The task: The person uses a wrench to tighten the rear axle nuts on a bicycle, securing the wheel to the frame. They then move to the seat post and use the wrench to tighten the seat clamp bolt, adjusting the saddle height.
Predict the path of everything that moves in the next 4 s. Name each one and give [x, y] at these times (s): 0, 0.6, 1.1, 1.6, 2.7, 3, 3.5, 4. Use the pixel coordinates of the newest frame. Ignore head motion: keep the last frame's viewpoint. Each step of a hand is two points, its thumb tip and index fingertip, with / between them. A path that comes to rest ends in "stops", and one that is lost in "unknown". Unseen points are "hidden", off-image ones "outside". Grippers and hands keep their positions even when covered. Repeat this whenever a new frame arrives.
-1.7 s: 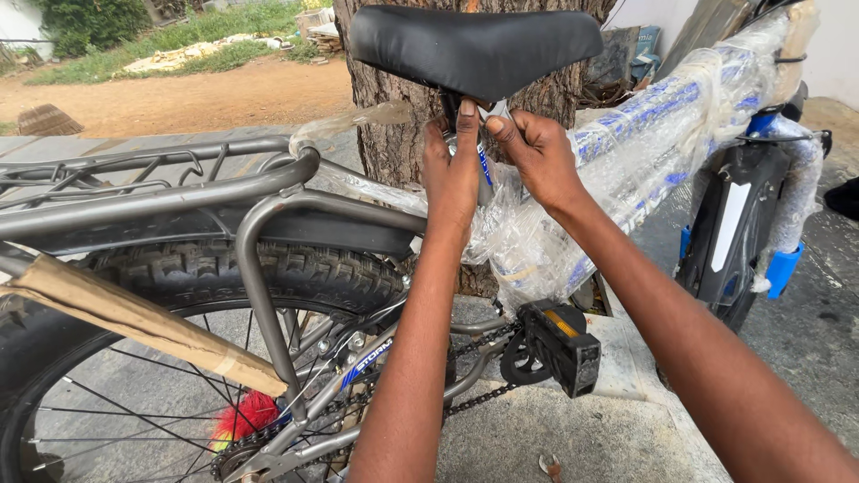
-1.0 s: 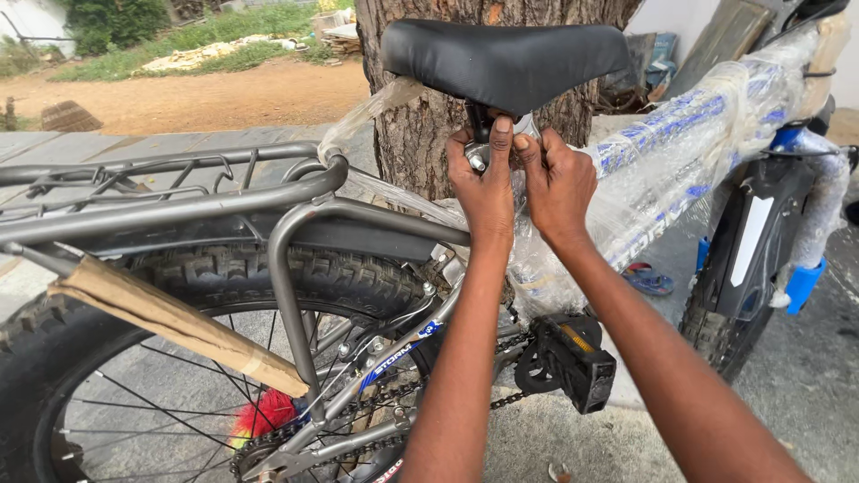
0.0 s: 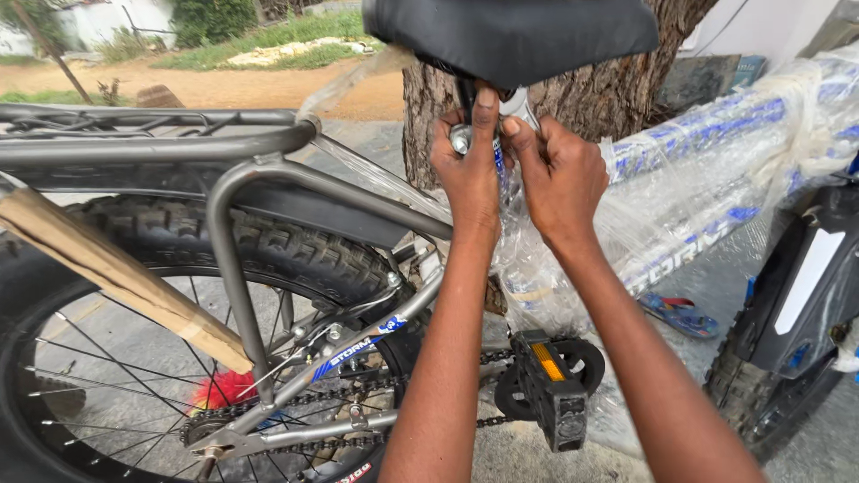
right hand: [511, 120]/[533, 161] [519, 125]/[546, 172] [517, 126]/[546, 164] [522, 122]/[553, 176] [519, 130]/[552, 182] [519, 130]/[555, 182] [517, 131]/[544, 177] [516, 128]/[540, 175]

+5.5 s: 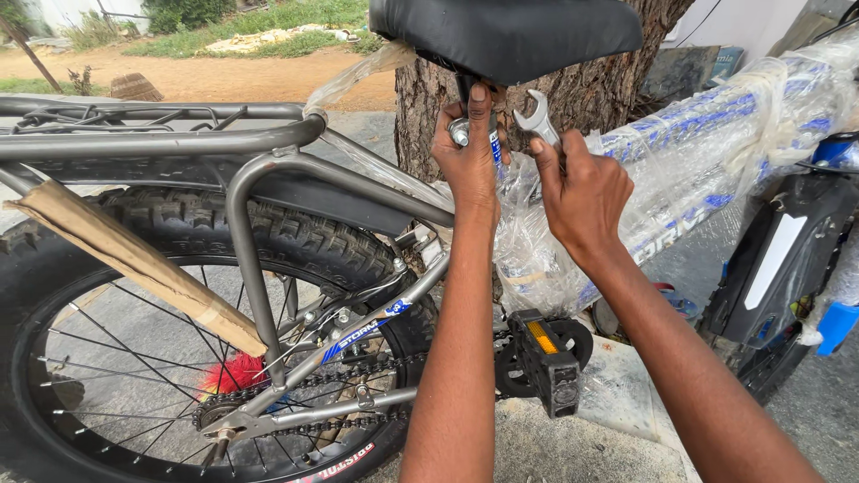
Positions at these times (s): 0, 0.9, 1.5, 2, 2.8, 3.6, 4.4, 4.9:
silver open-end wrench: [542, 127] [525, 110] [522, 104] [515, 104] [526, 98] [525, 103] stops
left hand: [481, 91]/[482, 108] [482, 92]/[483, 105] [482, 93]/[484, 104] [486, 91]/[487, 104] [480, 91]/[483, 103] [483, 96]/[485, 111] [495, 96]/[466, 98] [491, 109]/[477, 78]
right hand: [534, 139]/[559, 159] [518, 127]/[546, 152] [512, 121]/[537, 141] [506, 121]/[508, 162] [518, 114]/[546, 131] [514, 116]/[537, 148] [524, 112]/[557, 151] [523, 114]/[557, 144]

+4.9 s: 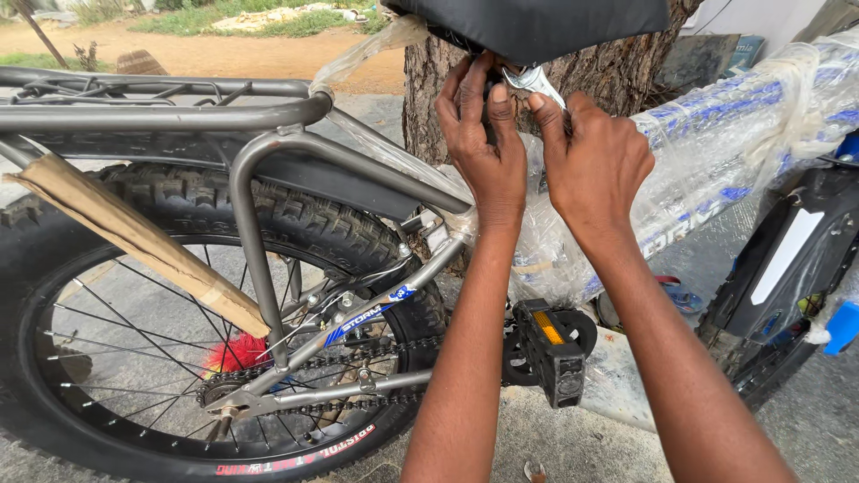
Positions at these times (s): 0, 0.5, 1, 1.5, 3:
left hand: [502, 89]/[489, 56] [508, 92]/[491, 54] [505, 91]/[482, 51] [502, 98]/[492, 57] [524, 96]/[490, 58]

